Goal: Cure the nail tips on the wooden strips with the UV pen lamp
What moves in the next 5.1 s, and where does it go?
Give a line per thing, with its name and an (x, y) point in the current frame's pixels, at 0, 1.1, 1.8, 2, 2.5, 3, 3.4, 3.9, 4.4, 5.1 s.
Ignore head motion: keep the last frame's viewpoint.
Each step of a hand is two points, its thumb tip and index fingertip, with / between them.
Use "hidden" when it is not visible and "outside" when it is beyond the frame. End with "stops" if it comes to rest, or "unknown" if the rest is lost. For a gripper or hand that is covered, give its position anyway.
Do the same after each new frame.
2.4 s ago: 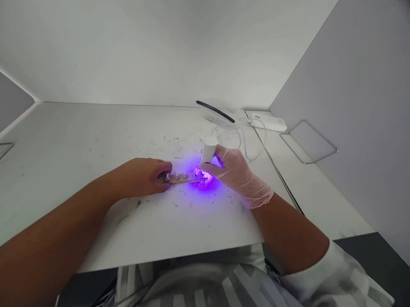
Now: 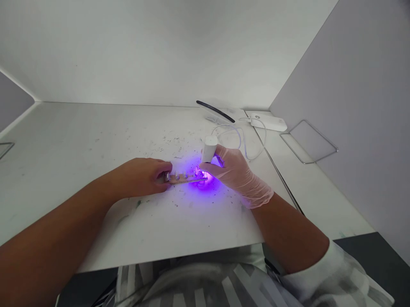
left hand: (168, 183)/(161, 181) (168, 183)/(162, 181) (166, 185)/(164, 176) (166, 185)/(165, 175) (158, 179)/(163, 167) (162, 198)/(176, 191) (125, 221)/(137, 216) (120, 218)/(133, 210) (108, 245)/(124, 232) (102, 253)/(116, 244)

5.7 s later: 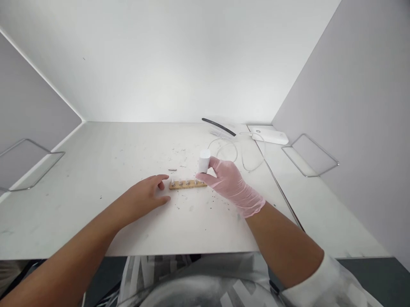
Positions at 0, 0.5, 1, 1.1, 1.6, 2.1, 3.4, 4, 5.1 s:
left hand: (168, 193)/(167, 178) (170, 189)/(170, 186) (171, 188)/(171, 185) (172, 188)/(171, 186) (179, 189)/(176, 187) stops

